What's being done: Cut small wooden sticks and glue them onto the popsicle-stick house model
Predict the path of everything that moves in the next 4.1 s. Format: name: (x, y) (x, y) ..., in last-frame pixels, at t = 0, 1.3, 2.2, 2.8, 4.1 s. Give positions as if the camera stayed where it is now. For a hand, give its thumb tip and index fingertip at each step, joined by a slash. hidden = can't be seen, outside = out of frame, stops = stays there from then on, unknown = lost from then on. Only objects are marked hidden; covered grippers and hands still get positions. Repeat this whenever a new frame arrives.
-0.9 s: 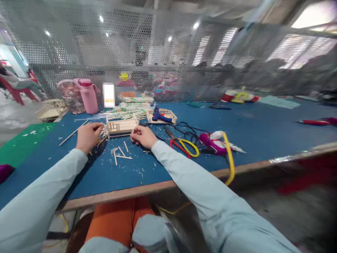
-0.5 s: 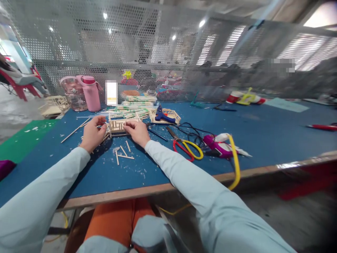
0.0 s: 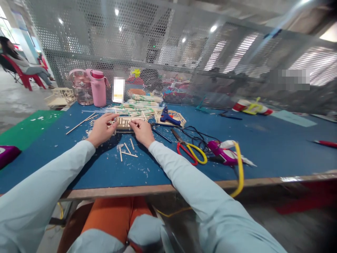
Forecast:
red and yellow scissors: (186, 148) (186, 148) (186, 148) (186, 148) (196, 145)
short wooden stick: (124, 120) (124, 120) (124, 119) (133, 127) (135, 133)
left hand: (117, 123)/(120, 116) (117, 123)/(120, 116) (117, 123)/(121, 116) (133, 131)/(135, 129) (135, 136)/(134, 140)
right hand: (130, 122)/(129, 126) (129, 122)/(127, 125) (129, 121)/(127, 125) (134, 122)/(130, 124) (189, 149)/(189, 146)

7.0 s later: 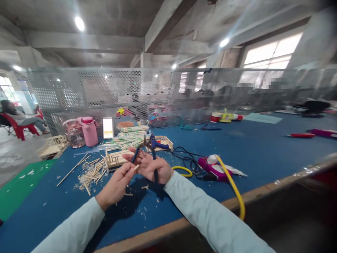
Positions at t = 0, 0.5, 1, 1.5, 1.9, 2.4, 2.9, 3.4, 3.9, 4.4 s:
red and yellow scissors: (176, 174) (176, 174) (176, 174) (176, 174) (176, 174) (176, 174) (176, 174) (176, 174) (170, 181) (167, 181)
blue-handled cutting pliers: (146, 150) (136, 163) (134, 169) (134, 171) (134, 168) (146, 162) (130, 167) (143, 155) (155, 165) (155, 165)
short wooden stick: (136, 168) (126, 164) (127, 166) (129, 168) (128, 166) (124, 165) (129, 169) (123, 171) (126, 167) (128, 168)
left hand: (134, 168)/(135, 176) (127, 165)/(128, 170) (130, 169)/(131, 172) (131, 170)/(135, 174) (132, 168)/(134, 173) (126, 164)/(126, 167) (128, 166)/(132, 165) (124, 164)/(124, 169) (131, 169)/(129, 170) (132, 171)/(129, 173)
right hand: (146, 171)/(133, 156) (148, 171)/(136, 159) (147, 177)/(133, 164) (145, 175)/(135, 166) (145, 174)/(135, 168) (152, 169)/(147, 159) (131, 169)/(134, 165) (143, 160)/(146, 153) (183, 181)/(172, 168) (185, 190)/(176, 186)

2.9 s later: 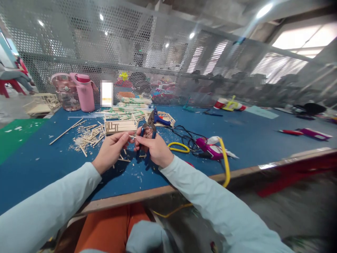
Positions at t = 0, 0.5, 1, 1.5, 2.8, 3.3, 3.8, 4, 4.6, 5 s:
red and yellow scissors: (171, 150) (171, 150) (170, 153) (168, 153) (157, 136) (148, 148) (147, 150) (148, 150) (152, 141) (167, 155)
blue-handled cutting pliers: (148, 129) (155, 123) (167, 136) stops
short wooden stick: (132, 137) (125, 138) (129, 135) (130, 136) (127, 132) (131, 134) (132, 136) (133, 137) (131, 136) (125, 138)
left hand: (132, 134)/(135, 134) (128, 131)/(126, 137) (134, 137)/(131, 139) (135, 139)/(131, 141) (130, 134)/(131, 135) (133, 137)/(133, 136) (132, 140)/(134, 140) (134, 140)/(136, 139) (134, 137)/(133, 141) (129, 131)/(125, 136)
right hand: (135, 136)/(138, 134) (146, 131)/(150, 124) (181, 155)/(171, 143) (181, 162)/(172, 158) (148, 143)/(143, 132) (135, 154)/(137, 146) (136, 155)/(136, 146) (138, 149)/(138, 153) (140, 140)/(143, 138) (170, 162)/(166, 153)

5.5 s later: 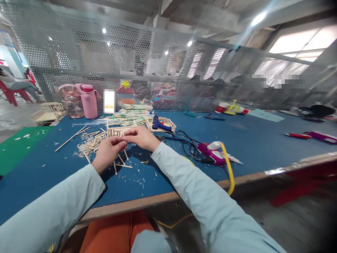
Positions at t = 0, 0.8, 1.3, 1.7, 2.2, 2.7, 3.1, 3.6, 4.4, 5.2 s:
short wooden stick: (123, 136) (118, 128) stops
left hand: (130, 142)/(129, 142) (116, 126)/(116, 124) (116, 125)/(118, 123) (118, 126)/(119, 123) (118, 126)/(119, 123) (117, 126)/(119, 124) (118, 126)/(119, 123) (117, 126)/(119, 124) (89, 112)/(100, 119) (102, 115)/(106, 120)
right hand: (122, 138)/(123, 141) (119, 133)/(119, 131) stops

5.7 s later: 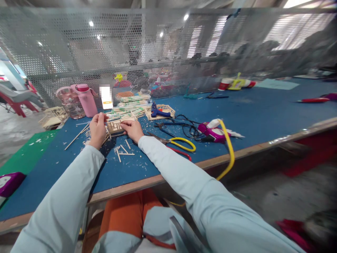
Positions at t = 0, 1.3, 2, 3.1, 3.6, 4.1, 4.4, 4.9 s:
blue-handled cutting pliers: (165, 127) (165, 127) (165, 127) (165, 127) (165, 127) (167, 122) (161, 104) (159, 114)
short wooden stick: (117, 123) (117, 122) (120, 123) (120, 124) (135, 134) (140, 134) (145, 135) (145, 131)
left hand: (102, 112)/(106, 117) (113, 122)/(121, 120) (121, 121)/(123, 121) (105, 116)/(105, 115) (135, 134)/(133, 142) (137, 134)/(137, 139) (140, 135)/(141, 138) (142, 132)/(145, 138)
right hand: (120, 124)/(118, 123) (120, 125)/(117, 124) (121, 126)/(118, 124) (121, 126)/(119, 125) (135, 137)/(133, 138) (168, 125)/(169, 126) (170, 103)/(172, 112) (156, 139)/(142, 122)

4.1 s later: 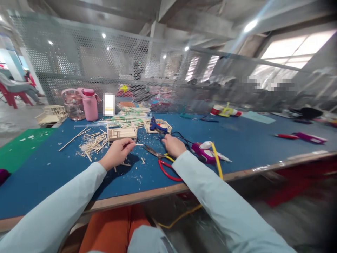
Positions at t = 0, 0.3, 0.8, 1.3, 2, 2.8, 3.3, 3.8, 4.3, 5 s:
blue-handled cutting pliers: (164, 137) (163, 120) (160, 130) (140, 143) (139, 146) (143, 146) (142, 147) (146, 149) (146, 149) (150, 147)
short wooden stick: (138, 145) (143, 147) (144, 143) (132, 137) (134, 139) (137, 137) (134, 139) hidden hidden (128, 138)
left hand: (135, 144)/(134, 149) (139, 146)/(139, 149) (142, 144)/(144, 150) (130, 135)/(133, 141) (135, 140)/(129, 153) (135, 140)/(137, 144) (133, 139)/(135, 146) (125, 134)/(124, 141) (135, 139)/(123, 140) (130, 139)/(117, 140)
right hand: (164, 139)/(165, 141) (171, 121)/(171, 129) (154, 152)/(142, 133) (146, 156)/(136, 140) (148, 154)/(143, 141) (146, 154)/(137, 147) (148, 156)/(140, 155) (154, 153)/(145, 150) (151, 156)/(147, 147) (127, 145)/(127, 142)

